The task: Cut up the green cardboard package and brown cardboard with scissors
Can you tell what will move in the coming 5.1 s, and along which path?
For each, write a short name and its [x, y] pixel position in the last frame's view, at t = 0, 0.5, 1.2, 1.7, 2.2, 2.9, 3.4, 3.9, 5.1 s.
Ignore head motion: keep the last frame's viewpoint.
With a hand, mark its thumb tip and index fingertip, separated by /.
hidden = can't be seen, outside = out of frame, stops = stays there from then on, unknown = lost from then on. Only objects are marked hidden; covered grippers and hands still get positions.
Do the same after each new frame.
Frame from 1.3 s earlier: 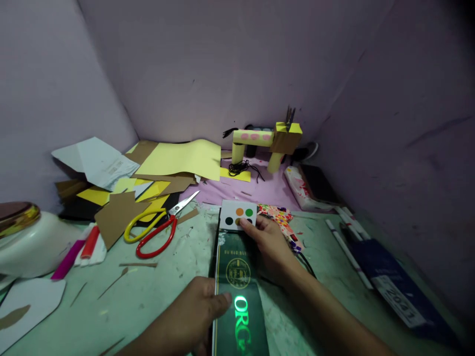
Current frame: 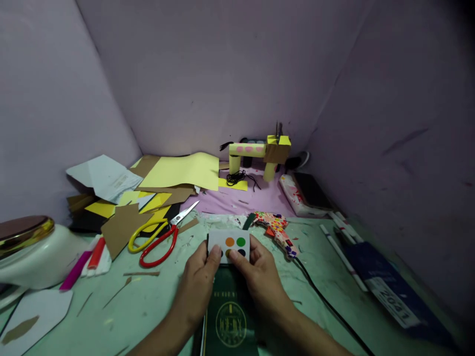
green cardboard panel with dotted white flap: [230, 302] [234, 298] [234, 299] [235, 294] [230, 295] [213, 295] [199, 274] [202, 278] [222, 308]
left hand: [222, 242]/[226, 240] [227, 247]/[229, 254] [227, 244]/[230, 256] [223, 246]/[225, 261] [216, 236]/[218, 248] [197, 218]/[200, 230] [192, 213]/[191, 220] [199, 212]/[198, 228] [219, 228]/[211, 248]
right hand: [228, 250]/[228, 239] [251, 233]/[235, 248] [251, 233]/[236, 243] [243, 239]/[239, 253] [227, 252]/[229, 245] [201, 315]/[201, 287] [197, 326]/[200, 322] [201, 336]/[202, 326] [223, 258]/[213, 266]

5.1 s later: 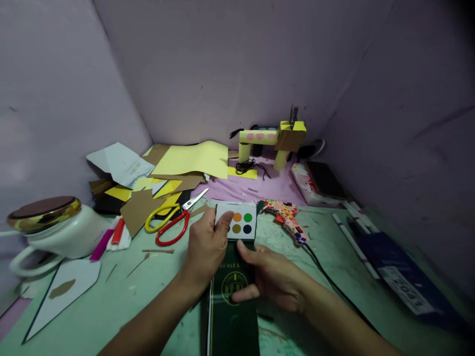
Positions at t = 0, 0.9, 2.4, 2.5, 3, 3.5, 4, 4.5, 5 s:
green cardboard panel with dotted white flap: [234, 282] [257, 229] [259, 222] [259, 222] [259, 224] [261, 234] [255, 245] [263, 234] [275, 219]
left hand: [230, 210]/[223, 229] [237, 245]/[227, 263] [230, 245]/[219, 255] [230, 245]/[217, 255] [230, 248]/[213, 257] [242, 275]/[241, 272] [233, 244]/[231, 249] [162, 227]/[169, 222] [176, 220]/[171, 202]
right hand: [234, 239]/[224, 246] [267, 207]/[257, 212] [280, 200]/[264, 203] [280, 202]/[263, 204] [279, 202]/[263, 204] [273, 205]/[257, 212] [265, 210]/[248, 221] [272, 207]/[264, 210] [290, 201]/[282, 199]

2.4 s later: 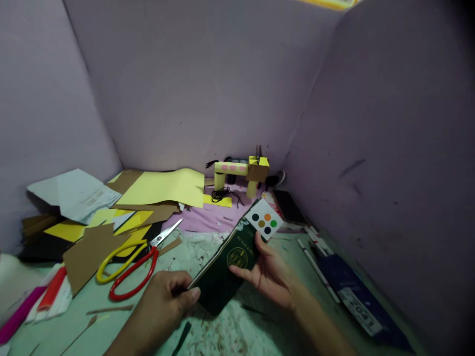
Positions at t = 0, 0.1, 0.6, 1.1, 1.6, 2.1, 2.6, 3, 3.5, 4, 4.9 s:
green cardboard panel with dotted white flap: [234, 257] [234, 257] [233, 260] [235, 272] [229, 285] [238, 271] [249, 252] [246, 252] [246, 252] [229, 294] [218, 284]
red and yellow scissors: [142, 257] [142, 257] [142, 257] [142, 257] [142, 257] [144, 254] [144, 245] [160, 287] [162, 289] [147, 274] [152, 265]
left hand: [203, 289]/[190, 305] [202, 290]/[187, 305] [203, 294]/[183, 308] [214, 330]/[214, 324] [206, 289]/[204, 295] [121, 274]/[132, 266] [141, 263]/[137, 240] [187, 264]/[180, 268] [188, 268]/[179, 263] [181, 260]/[168, 252] [219, 248]/[218, 252]
right hand: [252, 232]/[238, 235] [252, 233]/[238, 236] [251, 233]/[237, 237] [246, 238]/[232, 246] [239, 244]/[223, 258] [245, 240]/[238, 243] [261, 232]/[254, 231] [264, 235]/[258, 232] [264, 235]/[257, 232] [239, 247]/[226, 256] [222, 278]/[201, 292]

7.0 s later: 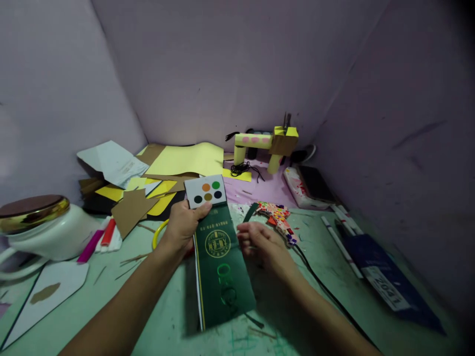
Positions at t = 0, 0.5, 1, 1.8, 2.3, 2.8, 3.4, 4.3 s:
green cardboard panel with dotted white flap: [218, 251] [225, 254] [230, 252] [229, 253] [223, 268] [230, 303] [236, 294] [234, 295]
left hand: [220, 205]/[211, 200] [224, 214]/[219, 207] [231, 217]/[224, 207] [231, 215]/[224, 207] [235, 219]/[231, 209] unknown
right hand: [242, 228]/[236, 235] [222, 275]/[216, 258] [229, 271]/[221, 256] [226, 276]/[220, 263] [247, 239]/[243, 211] [229, 302]/[209, 301] [229, 335]/[211, 328] [226, 342]/[210, 330]

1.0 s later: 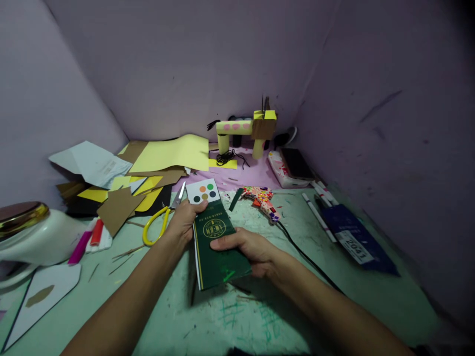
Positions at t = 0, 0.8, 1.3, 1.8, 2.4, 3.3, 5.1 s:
green cardboard panel with dotted white flap: [215, 234] [214, 235] [209, 249] [214, 276] [221, 269] [219, 270] [260, 215]
red and yellow scissors: [165, 217] [165, 217] [165, 217] [165, 217] [165, 217] [165, 217] [183, 235]
right hand: [212, 250]/[205, 239] [209, 254]/[205, 245] [230, 221]/[223, 196] [213, 276]/[194, 277] [209, 300]/[195, 297] [207, 306]/[195, 300] [258, 223]/[240, 209]

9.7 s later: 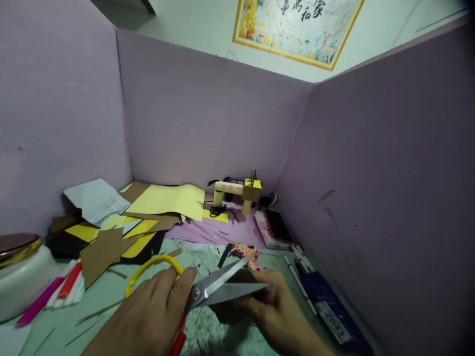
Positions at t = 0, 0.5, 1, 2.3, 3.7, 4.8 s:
green cardboard panel with dotted white flap: [236, 300] [233, 300] [248, 267] [216, 284] [218, 284] [240, 264]
red and yellow scissors: [189, 296] [188, 297] [146, 266] [178, 298] [180, 304] [178, 295]
left hand: [160, 299]/[193, 272] [159, 304]/[191, 275] [171, 265]/[171, 255] [207, 296]/[198, 281] [207, 314]/[199, 287] [208, 293]/[195, 277]
right hand: [225, 301]/[244, 315] [220, 307]/[227, 333] [243, 282]/[233, 271] [213, 306]/[212, 312] [217, 309]/[217, 315] [232, 287]/[231, 288]

